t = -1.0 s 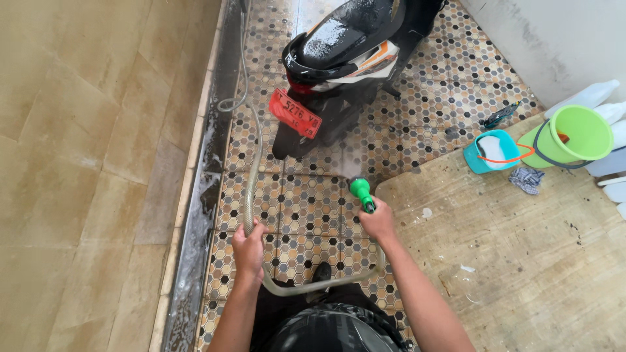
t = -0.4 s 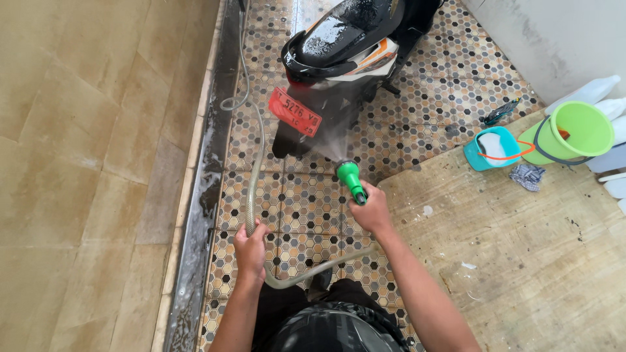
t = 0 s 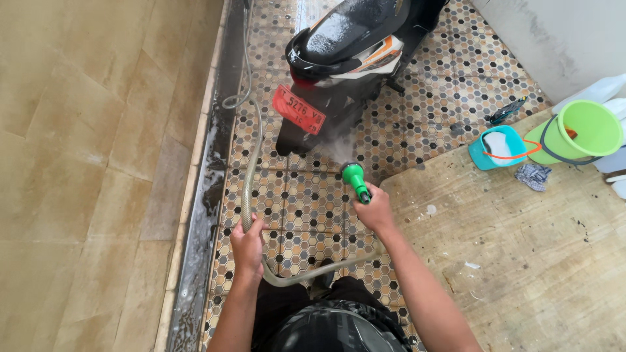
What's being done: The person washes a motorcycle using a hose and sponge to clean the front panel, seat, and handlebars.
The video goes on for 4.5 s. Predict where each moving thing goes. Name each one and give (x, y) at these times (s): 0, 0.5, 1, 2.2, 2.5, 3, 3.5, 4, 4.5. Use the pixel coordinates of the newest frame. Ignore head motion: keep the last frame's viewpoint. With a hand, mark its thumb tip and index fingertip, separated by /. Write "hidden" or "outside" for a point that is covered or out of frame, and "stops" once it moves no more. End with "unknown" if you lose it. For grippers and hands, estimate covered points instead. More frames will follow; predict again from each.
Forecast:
green spray nozzle: (357, 182) (368, 191) (363, 198) (449, 115) (497, 102) (523, 90) (471, 50) (505, 67) (551, 145)
translucent water hose: (247, 223) (250, 228) (248, 237) (274, 153) (268, 120) (269, 138) (258, 245) outside outside
left hand: (266, 225)/(261, 219) (268, 230)/(264, 222) (268, 241)/(261, 234) (277, 148)/(280, 156) (268, 128)/(269, 137) (263, 146)/(265, 152) (216, 262)/(221, 270) outside outside
right hand: (355, 203)/(356, 202) (367, 212)/(367, 210) (364, 218)/(362, 215) (446, 137)/(443, 129) (483, 123)/(483, 116) (507, 112)/(509, 105) (467, 76)/(467, 71) (510, 94)/(508, 87) (559, 170)/(555, 165)

